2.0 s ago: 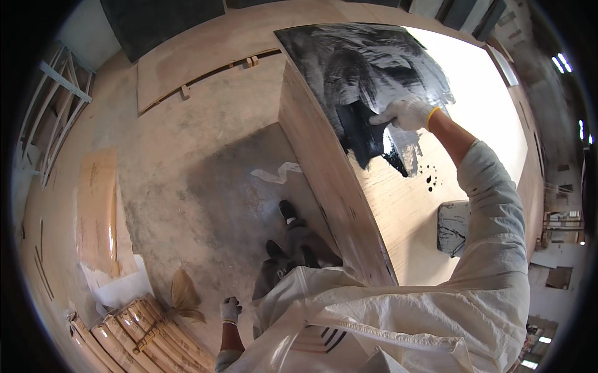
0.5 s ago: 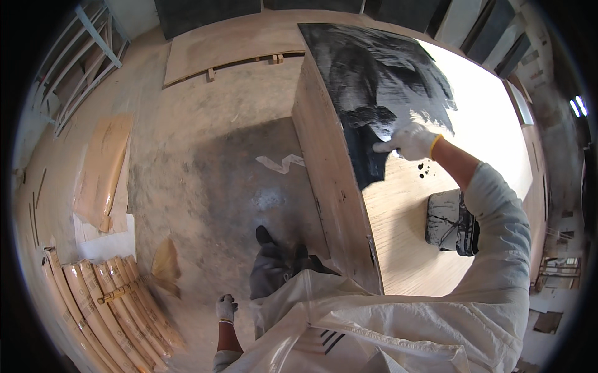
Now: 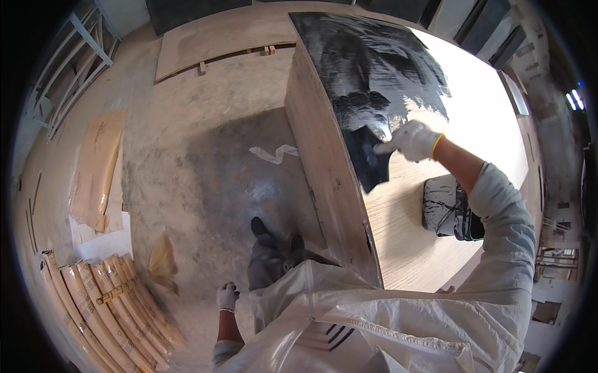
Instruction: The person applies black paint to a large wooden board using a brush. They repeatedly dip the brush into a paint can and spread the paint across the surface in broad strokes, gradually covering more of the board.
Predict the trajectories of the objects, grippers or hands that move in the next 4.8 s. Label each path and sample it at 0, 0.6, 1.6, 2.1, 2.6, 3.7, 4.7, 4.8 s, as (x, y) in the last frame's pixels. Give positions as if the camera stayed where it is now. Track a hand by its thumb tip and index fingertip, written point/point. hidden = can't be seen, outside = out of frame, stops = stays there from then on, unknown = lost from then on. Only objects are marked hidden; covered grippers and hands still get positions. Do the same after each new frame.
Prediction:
wide black paintbrush: (372, 153) (383, 134) (367, 159) (351, 143) (374, 94) (374, 32) (406, 58) (412, 65)
left hand: (230, 282)/(232, 282) (226, 283)/(229, 284) (236, 153)/(241, 147) (320, 151)/(332, 133) (364, 94)/(365, 88) (364, 25)/(365, 24) (393, 40)/(400, 45) (401, 49)/(407, 52)
right hand: (405, 146)/(379, 151) (415, 130)/(389, 133) (351, 184)/(368, 171) (335, 151)/(340, 142) (396, 264)/(407, 259) (388, 278)/(402, 279) stops

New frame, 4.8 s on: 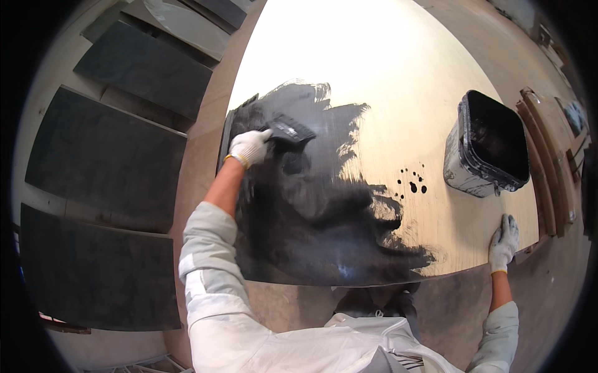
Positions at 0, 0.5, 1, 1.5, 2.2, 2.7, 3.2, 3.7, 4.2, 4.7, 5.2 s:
wide black paintbrush: (286, 132) (322, 99) (341, 101) (334, 104) (330, 155) (339, 159) (342, 168) (382, 226) (373, 223) (344, 194) (343, 188)
left hand: (264, 144)/(267, 134) (305, 103)/(308, 101) (317, 96)/(318, 98) (311, 102)/(307, 104) (310, 158)/(311, 152) (319, 170)/(324, 160) (323, 177)/(325, 169) (352, 226)/(356, 216) (344, 239)/(353, 222) (318, 202)/(321, 188) (320, 192)/(326, 179)

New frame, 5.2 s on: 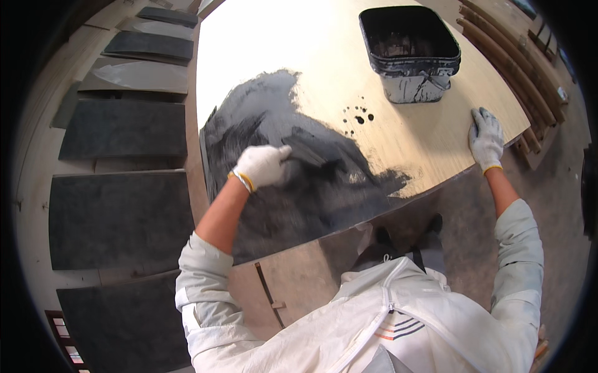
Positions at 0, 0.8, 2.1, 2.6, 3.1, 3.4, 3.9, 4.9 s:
wide black paintbrush: (301, 149) (317, 179) (343, 183) (369, 207) (374, 171) (405, 176) (443, 163) outside
left hand: (281, 160)/(284, 148) (296, 203)/(298, 186) (331, 214)/(327, 192) (356, 230)/(347, 215) (377, 197)/(365, 192) (417, 200)/(398, 199) (465, 171)/(468, 175) (437, 90)/(424, 98)
right hand: (475, 126)/(476, 110) (479, 125)/(480, 110) (473, 126)/(475, 107) (463, 133)/(469, 105) (468, 150)/(468, 113) (502, 134)/(490, 107) (513, 137)/(497, 140) (436, 3)/outside

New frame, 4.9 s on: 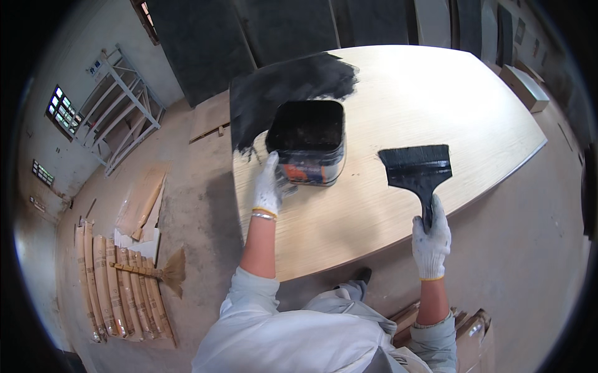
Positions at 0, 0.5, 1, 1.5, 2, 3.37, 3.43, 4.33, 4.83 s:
wide black paintbrush: (419, 174) (426, 142) (420, 109) (463, 128) (481, 123) (421, 131) (407, 138) (290, 155) (271, 166)
square paint bucket: (307, 143) (308, 139) (395, 116) (474, 116) (490, 116) (482, 117) stops
left hand: (273, 156)/(283, 159) (274, 149)/(279, 153) (373, 117)/(364, 123) (471, 115)/(461, 114) (488, 112)/(482, 115) (309, 253)/(300, 251) (291, 268)/(280, 268) (258, 285)/(247, 294) (254, 289)/(249, 285)
right hand: (419, 219)/(434, 196) (440, 179)/(446, 154) (447, 132)/(436, 112) (474, 132)/(471, 134) (492, 130)/(489, 128) (452, 126)/(441, 115) (433, 142)/(422, 131) (314, 161)/(304, 152) (289, 161)/(281, 161)

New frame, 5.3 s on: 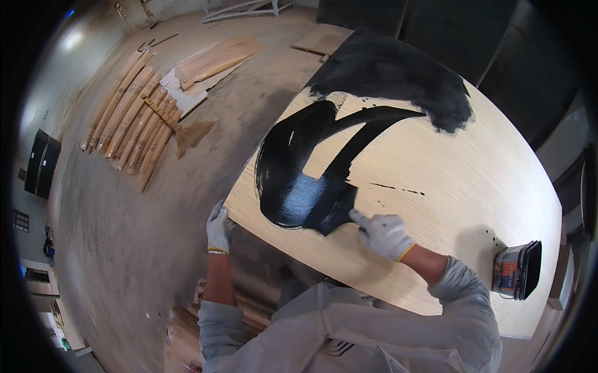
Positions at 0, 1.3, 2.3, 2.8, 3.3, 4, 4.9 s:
wide black paintbrush: (336, 209) (413, 186) (403, 178) (369, 143) (403, 144) (383, 121) (426, 149)
left hand: (223, 206)/(224, 199) (218, 209)/(218, 202) (235, 203)/(238, 196) (227, 205)/(232, 201) (220, 208)/(225, 204) stops
right hand: (364, 230)/(356, 212) (434, 206)/(431, 191) (411, 201)/(414, 187) (377, 160)/(375, 150) (410, 162)/(411, 151) (393, 132)/(392, 122) (431, 163)/(433, 157)

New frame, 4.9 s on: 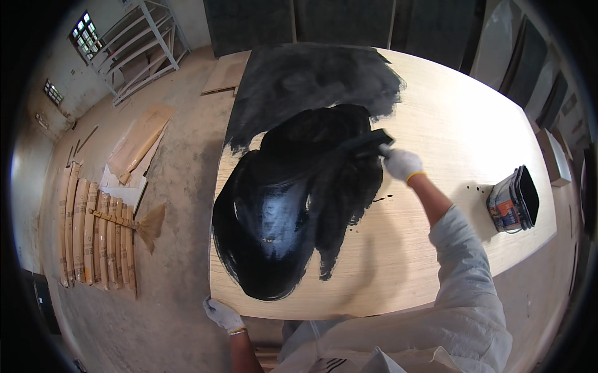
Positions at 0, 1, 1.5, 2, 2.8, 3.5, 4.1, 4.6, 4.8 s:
wide black paintbrush: (372, 145) (389, 159) (404, 147) (391, 150) (400, 188) (399, 173) (363, 239) (341, 171) (347, 120)
right hand: (383, 157)/(382, 149) (414, 164)/(402, 153) (424, 157)/(414, 147) (416, 164)/(405, 151) (420, 210)/(413, 192) (423, 188)/(410, 173) (395, 250)/(380, 233) (365, 184)/(351, 166) (365, 132)/(353, 116)

